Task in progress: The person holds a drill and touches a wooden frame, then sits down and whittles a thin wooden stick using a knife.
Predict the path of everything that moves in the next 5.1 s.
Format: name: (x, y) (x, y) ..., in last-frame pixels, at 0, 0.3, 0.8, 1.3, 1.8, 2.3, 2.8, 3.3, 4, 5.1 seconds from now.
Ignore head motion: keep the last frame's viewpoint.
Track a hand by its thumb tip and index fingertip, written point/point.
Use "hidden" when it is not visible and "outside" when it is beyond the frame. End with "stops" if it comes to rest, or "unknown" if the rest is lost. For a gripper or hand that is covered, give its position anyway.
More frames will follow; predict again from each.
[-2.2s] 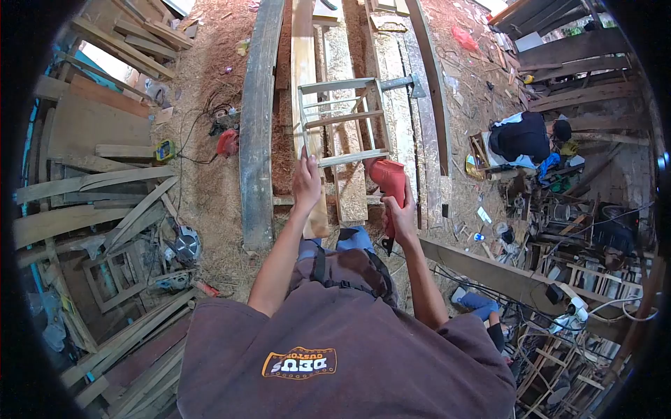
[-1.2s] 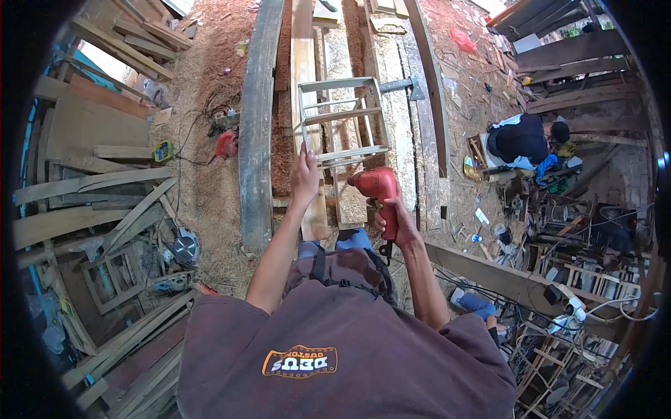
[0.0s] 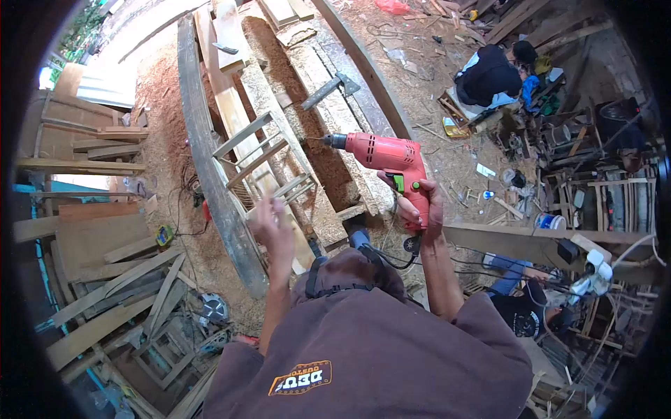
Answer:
red electric drill: (390, 159) (377, 130) (368, 119) (364, 119) (365, 125) (364, 138) (372, 144) (373, 147) (376, 153) (373, 155)
left hand: (278, 199)/(274, 192) (354, 144)/(367, 144) (361, 129)/(358, 124) (362, 141)/(353, 126) (360, 152)/(353, 135) (347, 144)/(350, 140) (353, 148)/(361, 146) (360, 152)/(361, 150) (366, 158)/(367, 156) (361, 162)/(363, 162)
right hand: (424, 179)/(392, 169) (410, 152)/(376, 149) (400, 129)/(383, 135) (400, 123)/(377, 132) (400, 133)/(376, 145) (394, 152)/(376, 151) (398, 161)/(391, 156) (398, 165)/(393, 158) (399, 173)/(393, 164) (395, 176)/(393, 168)

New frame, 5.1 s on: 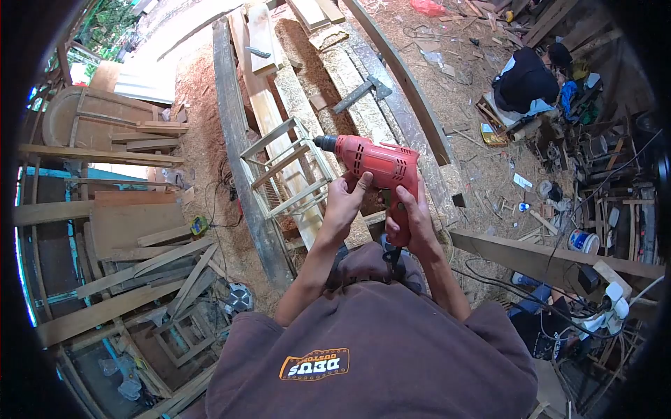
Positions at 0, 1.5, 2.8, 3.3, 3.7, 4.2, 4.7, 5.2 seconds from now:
red electric drill: (382, 166) (375, 162) (357, 177) (313, 221) (339, 239) (335, 219) (338, 211) (332, 210)
left hand: (369, 172)/(374, 171) (360, 169)/(366, 168) (351, 203)/(350, 184) (312, 235)/(313, 221) (261, 236)/(265, 229) (269, 202)/(266, 194) (282, 202)/(279, 194) (279, 203)/(264, 188)
right hand: (400, 188)/(402, 179) (390, 187)/(395, 171) (372, 206)/(377, 187) (327, 258)/(342, 219) (339, 269)/(357, 236) (341, 250)/(353, 210) (340, 236)/(352, 203) (336, 234)/(345, 202)

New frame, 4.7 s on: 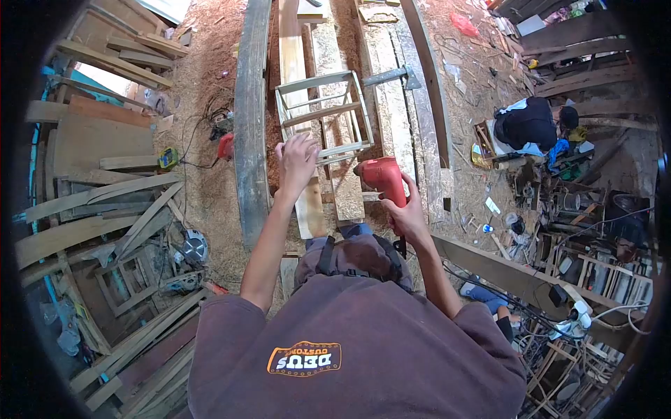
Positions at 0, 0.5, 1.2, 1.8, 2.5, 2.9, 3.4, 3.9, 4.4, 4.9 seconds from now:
red electric drill: (385, 178) (378, 175) (369, 172) (364, 175) (367, 178) (370, 178) (369, 177) (360, 179) (361, 176) (354, 171)
left hand: (317, 151)/(314, 142) (313, 151)/(299, 130) (314, 151)/(305, 135) stops
right hand: (384, 203)/(398, 175) (378, 200)/(391, 171) (365, 194)/(385, 169) (360, 193)/(380, 172) (366, 194)/(382, 181) (371, 191)/(383, 180) (373, 191)/(382, 179) (361, 200)/(373, 174) (359, 192)/(371, 168) (351, 183)/(366, 159)

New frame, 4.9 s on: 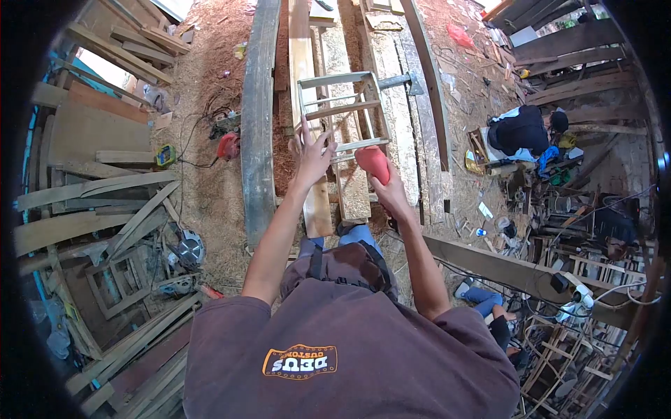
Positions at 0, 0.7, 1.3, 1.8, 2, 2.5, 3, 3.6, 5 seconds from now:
red electric drill: (374, 166) (375, 170) (404, 180) (440, 158) (440, 139) (426, 127) (423, 126) (403, 154) (392, 179)
wooden cage frame: (342, 114) (343, 115) (343, 117) (350, 111) (350, 110) (347, 111) (335, 114) (328, 117) (341, 125)
left hand: (336, 144)/(329, 132) (336, 145)/(330, 134) (334, 146)/(328, 135) (381, 136)/(370, 130) (389, 137)/(370, 142) (372, 157)/(355, 151) (363, 155)/(357, 143) (320, 168)/(330, 157) (328, 174)/(340, 163)
right hand: (371, 176)/(385, 155) (367, 185)/(378, 162) (404, 203)/(410, 176) (440, 175)/(441, 158) (443, 155)/(441, 135) (435, 142)/(428, 124) (429, 143)/(425, 133) (408, 174)/(405, 162) (392, 196)/(392, 187)

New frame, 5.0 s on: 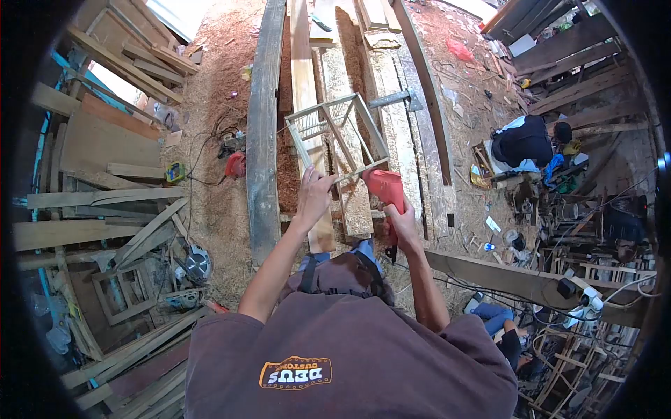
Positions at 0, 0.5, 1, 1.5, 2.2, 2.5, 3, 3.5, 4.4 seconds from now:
red electric drill: (387, 190) (388, 187) (385, 184) (382, 184) (382, 187) (391, 189) (406, 194) (422, 177) (426, 141)
left hand: (325, 187)/(336, 176) (324, 185)/(334, 176) (324, 182)/(334, 173) (323, 187)/(332, 177) (329, 182)/(335, 176) (329, 179)/(335, 172) (338, 174)/(332, 169) (352, 159)/(343, 147) (388, 142)/(373, 149)
right hand: (387, 207)/(387, 198) (387, 206)/(387, 194) (384, 201)/(387, 185) (380, 198)/(384, 182) (378, 202)/(387, 181) (387, 209)/(394, 189) (402, 212)/(407, 203) (419, 196)/(427, 175) (429, 156)/(430, 139)

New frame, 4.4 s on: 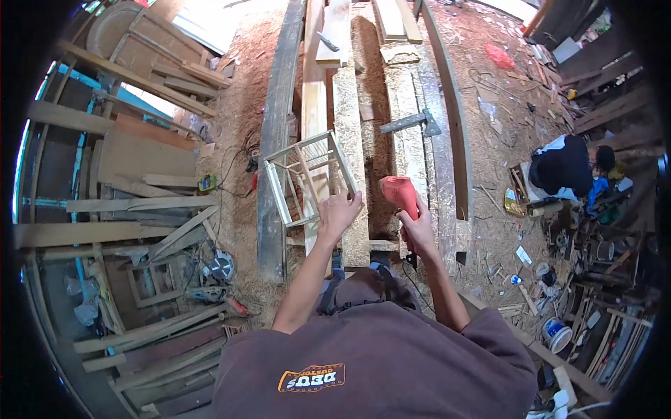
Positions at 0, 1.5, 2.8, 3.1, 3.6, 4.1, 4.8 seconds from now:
red electric drill: (401, 195) (362, 241) (354, 247) (351, 246) (349, 246) (351, 243) (351, 239)
left hand: (359, 194)/(347, 198) (293, 229)/(302, 219) (310, 233)/(310, 224) (303, 230)/(303, 225) (305, 229)/(304, 223) stops
right hand: (398, 214)/(408, 190) (359, 260)/(370, 235) (351, 264)/(356, 253) (347, 263)/(353, 250) (346, 262)/(352, 249) (348, 258)/(353, 244) (348, 252)/(358, 233)

